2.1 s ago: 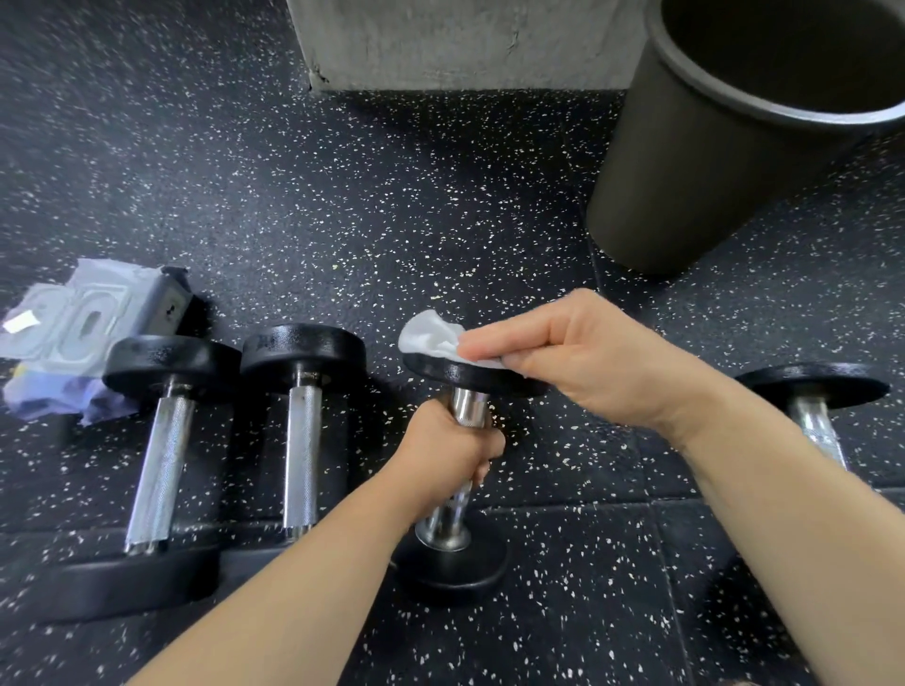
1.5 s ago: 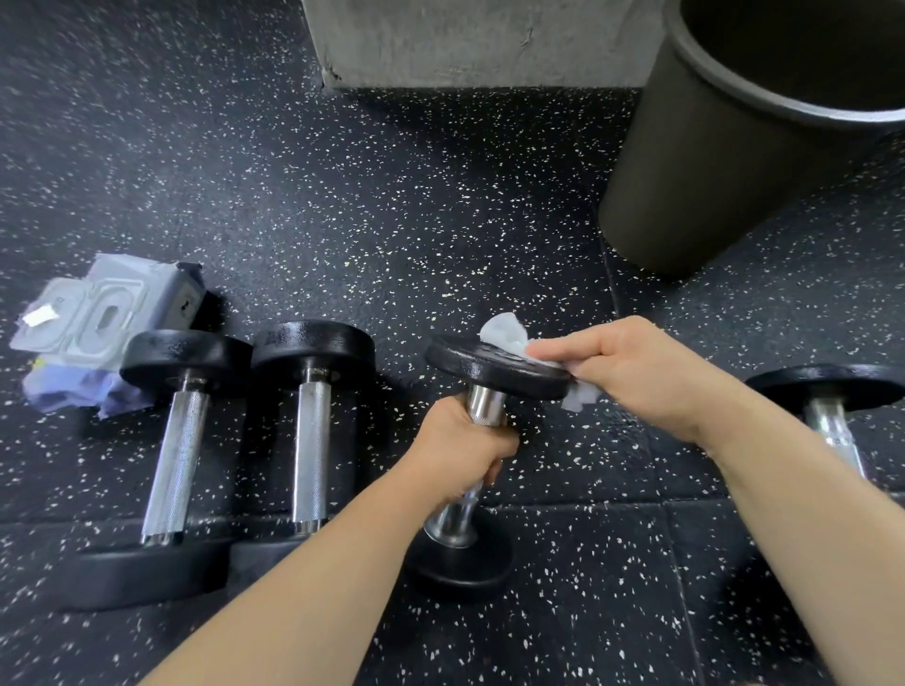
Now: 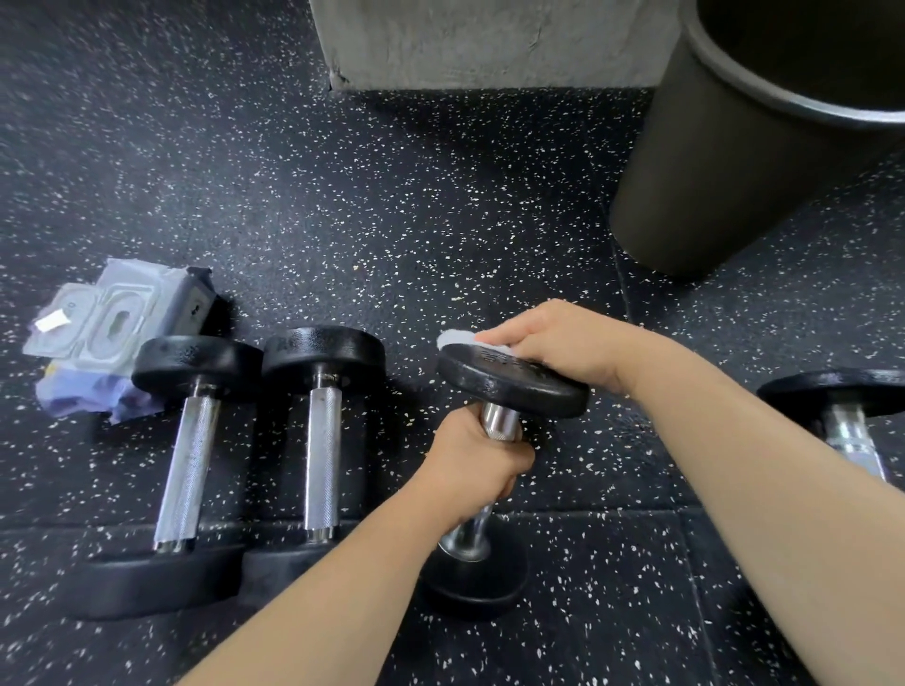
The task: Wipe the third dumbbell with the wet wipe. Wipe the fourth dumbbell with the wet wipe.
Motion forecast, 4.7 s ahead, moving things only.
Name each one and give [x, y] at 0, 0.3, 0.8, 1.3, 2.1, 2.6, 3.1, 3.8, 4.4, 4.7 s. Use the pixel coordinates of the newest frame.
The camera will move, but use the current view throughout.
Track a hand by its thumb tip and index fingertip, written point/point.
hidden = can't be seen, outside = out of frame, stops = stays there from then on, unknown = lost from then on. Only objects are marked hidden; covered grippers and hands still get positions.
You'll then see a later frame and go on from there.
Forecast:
small black dumbbell with chrome handle: [486, 471] [486, 469] [486, 459] [481, 493] [460, 442] [467, 447] [461, 441] stops
small black dumbbell with chrome handle: [864, 478] [864, 478] [864, 478] [864, 478] [864, 478] [864, 478] [864, 478] [864, 478] [809, 479] [773, 475]
white wet wipe: [471, 341] [546, 365] [546, 358] [528, 391] [515, 361] [664, 373] outside [835, 445] [806, 460] [778, 480]
left hand: [517, 458]/[505, 449] [518, 459]/[504, 452] [519, 443]/[509, 445] [512, 470]/[502, 466] [500, 431]/[450, 420] [527, 406]/[501, 368] [749, 479]/[735, 437] outside [790, 582]/[816, 568] [707, 565]/[746, 555]
right hand: [516, 359]/[470, 357] [582, 388]/[528, 379] [569, 381]/[523, 356] [538, 413]/[519, 379] [524, 392]/[502, 364] [684, 378]/[669, 354] outside [850, 440]/[891, 485] [818, 453]/[813, 484] [781, 474]/[804, 500]

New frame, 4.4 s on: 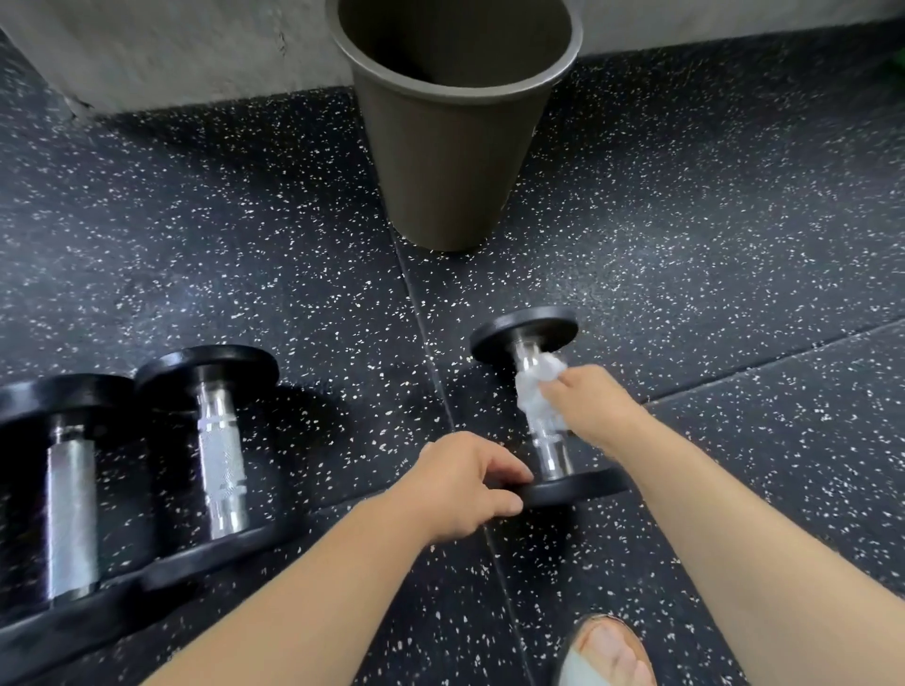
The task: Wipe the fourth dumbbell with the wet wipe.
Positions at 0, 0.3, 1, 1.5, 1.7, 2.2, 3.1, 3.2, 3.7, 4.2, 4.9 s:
small black dumbbell with chrome handle: [542, 407] [516, 412] [439, 424] [430, 425] [419, 426] [402, 432] [403, 433] [405, 432] [390, 434] [386, 435] [372, 446]
white wet wipe: [540, 392] [517, 415] [495, 425] [435, 378] [444, 442] [414, 451] [406, 383] [404, 388] [381, 407] [379, 442] [372, 418]
left hand: [520, 501]/[540, 482] [465, 507]/[499, 487] [406, 484]/[431, 457] [425, 514]/[433, 506] [411, 517]/[424, 507] [362, 518]/[392, 498] [396, 530]/[408, 506] [393, 535]/[405, 508] [349, 537]/[377, 512] [337, 539]/[375, 509] [321, 455]/[365, 444]
right hand: [548, 383]/[548, 410] [522, 409]/[532, 427] [495, 418]/[503, 435] [433, 380]/[428, 388] [454, 451]/[450, 465] [403, 450]/[405, 466] [403, 369]/[398, 367] [409, 377]/[403, 377] [386, 404]/[381, 396] [372, 422]/[358, 457] [372, 422]/[358, 436]

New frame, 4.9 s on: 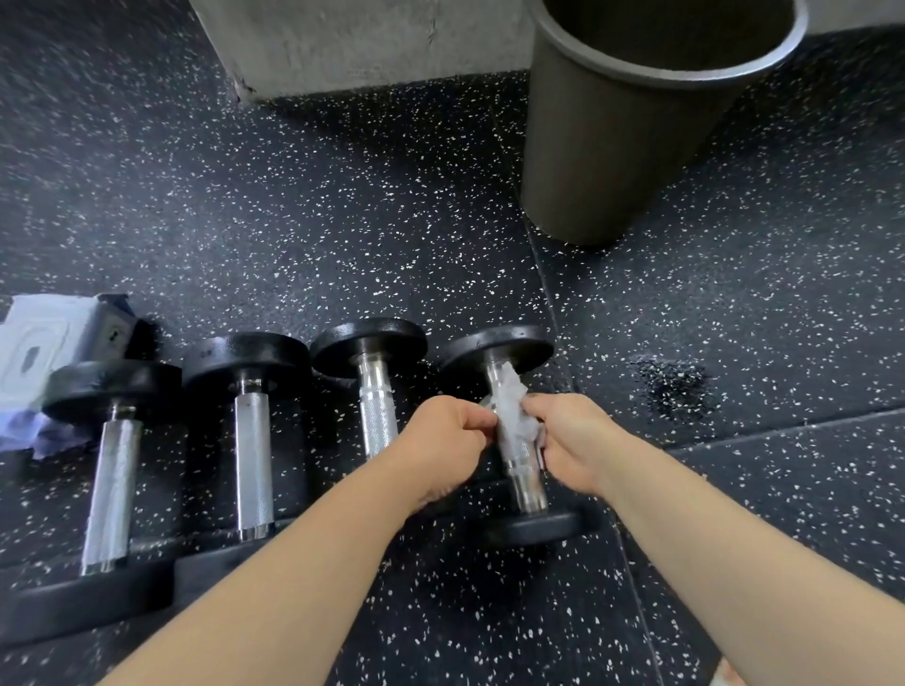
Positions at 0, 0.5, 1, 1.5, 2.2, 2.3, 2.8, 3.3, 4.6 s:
small black dumbbell with chrome handle: [515, 434] [516, 436] [500, 441] [528, 396] [521, 400] [528, 405] [533, 410] [523, 407] [536, 420]
white wet wipe: [513, 406] [496, 383] [566, 401] [601, 302] [599, 284] [579, 286] [620, 318] [599, 295] [599, 307]
left hand: [475, 437]/[518, 431] [473, 435]/[503, 422] [517, 402]/[502, 403] [549, 351]/[540, 353] [541, 369]/[531, 355] [551, 376]/[541, 353] [585, 387]/[564, 366] [564, 394]/[552, 382] [590, 409]/[563, 411]
right hand: [515, 411]/[498, 423] [503, 373]/[496, 398] [569, 401]/[563, 400] [624, 271]/[572, 279] [607, 260]/[552, 269] [581, 268]/[550, 277] [616, 309]/[612, 301] [588, 299]/[562, 289] [600, 316]/[570, 307]

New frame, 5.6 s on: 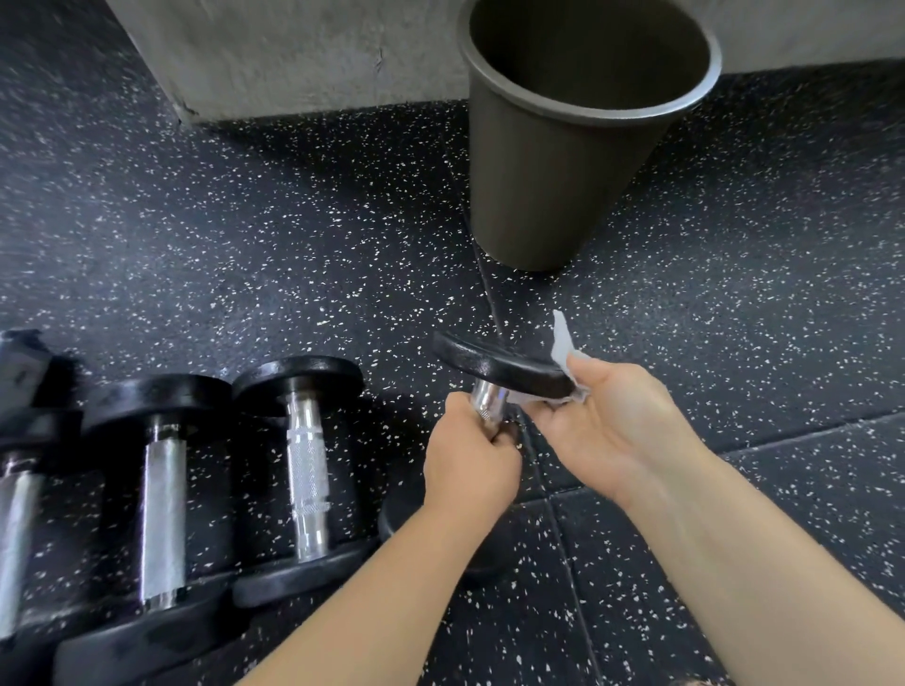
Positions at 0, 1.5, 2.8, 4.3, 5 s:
small black dumbbell with chrome handle: [472, 453] [495, 474] [485, 462] [496, 484] [482, 462]
white wet wipe: [564, 359] [539, 352] [576, 353] [428, 406] [551, 353]
left hand: [502, 419]/[490, 411] [527, 458]/[520, 438] [517, 441]/[512, 425] [523, 459]/[512, 452] [509, 443]/[510, 426]
right hand: [552, 358]/[526, 346] [540, 357]/[507, 353] [602, 353]/[557, 329] [449, 376]/[436, 396] [562, 385]/[529, 356]

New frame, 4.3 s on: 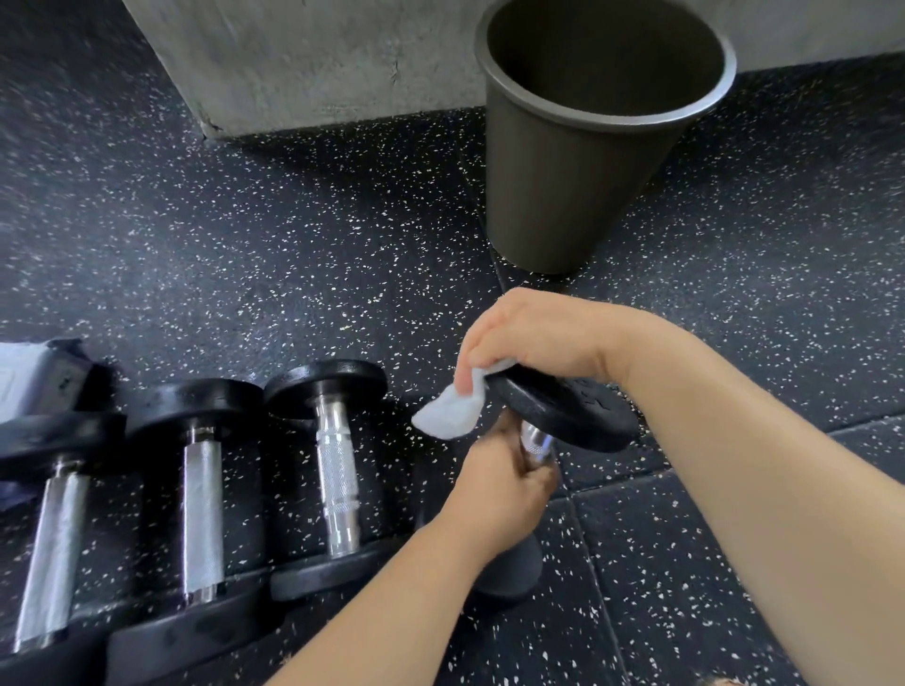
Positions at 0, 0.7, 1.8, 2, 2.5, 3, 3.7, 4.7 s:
small black dumbbell with chrome handle: [520, 482] [506, 461] [501, 447] [488, 441] [495, 453] [500, 449] [506, 460] [498, 450]
white wet wipe: [455, 406] [572, 353] [510, 342] [589, 343] [427, 338] [592, 305] [454, 346] [507, 321]
left hand: [546, 458]/[537, 450] [532, 442]/[532, 426] [523, 423]/[512, 416] [511, 416]/[497, 412] [522, 427]/[522, 408] [523, 429]/[514, 420] [530, 441]/[517, 432] [524, 429]/[516, 419]
right hand: [475, 377]/[463, 396] [584, 385]/[550, 357] [601, 375]/[548, 347] [659, 380]/[612, 342] [472, 354]/[448, 369] [627, 290]/[593, 250] [489, 345]/[454, 339] [568, 352]/[546, 374]

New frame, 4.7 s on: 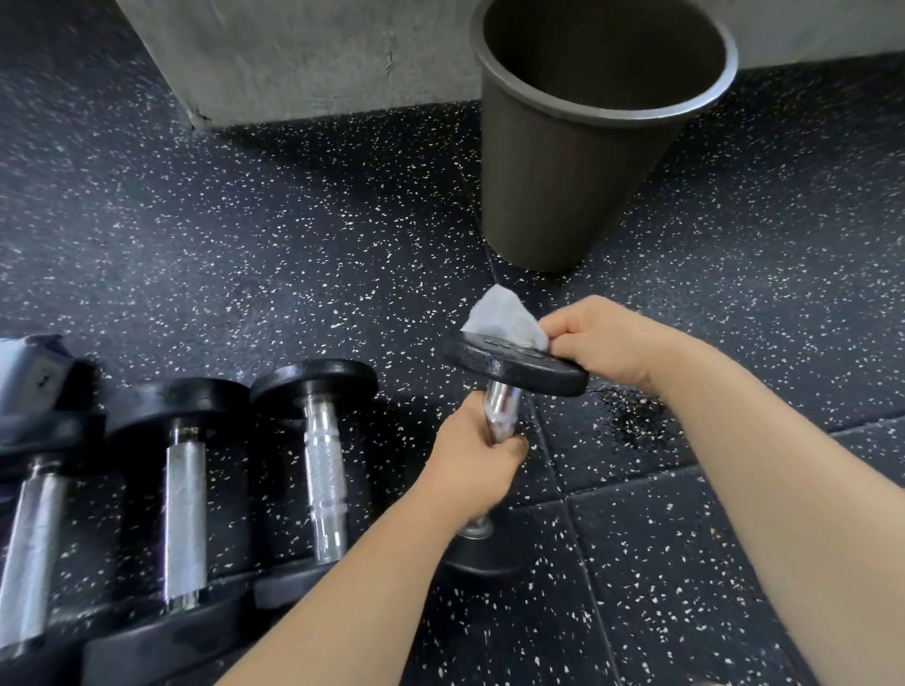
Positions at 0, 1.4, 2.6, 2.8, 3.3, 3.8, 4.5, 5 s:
small black dumbbell with chrome handle: [491, 453] [499, 459] [499, 464] [500, 459] [488, 452] [471, 451] [481, 449] [523, 421]
white wet wipe: [502, 320] [568, 350] [485, 330] [492, 315] [588, 382] [560, 400] [605, 417] [689, 390]
left hand: [518, 431]/[510, 420] [526, 444]/[521, 428] [524, 444]/[515, 433] [522, 446]/[519, 430] [518, 427]/[504, 417] [499, 429]/[472, 426] [480, 458]/[499, 450] [542, 438]/[541, 426]
right hand: [563, 352]/[541, 375] [587, 369]/[572, 378] [533, 360]/[536, 386] [515, 344]/[496, 362] [597, 385]/[570, 395] [569, 407]/[540, 409] [615, 426]/[589, 428] [698, 397]/[673, 387]

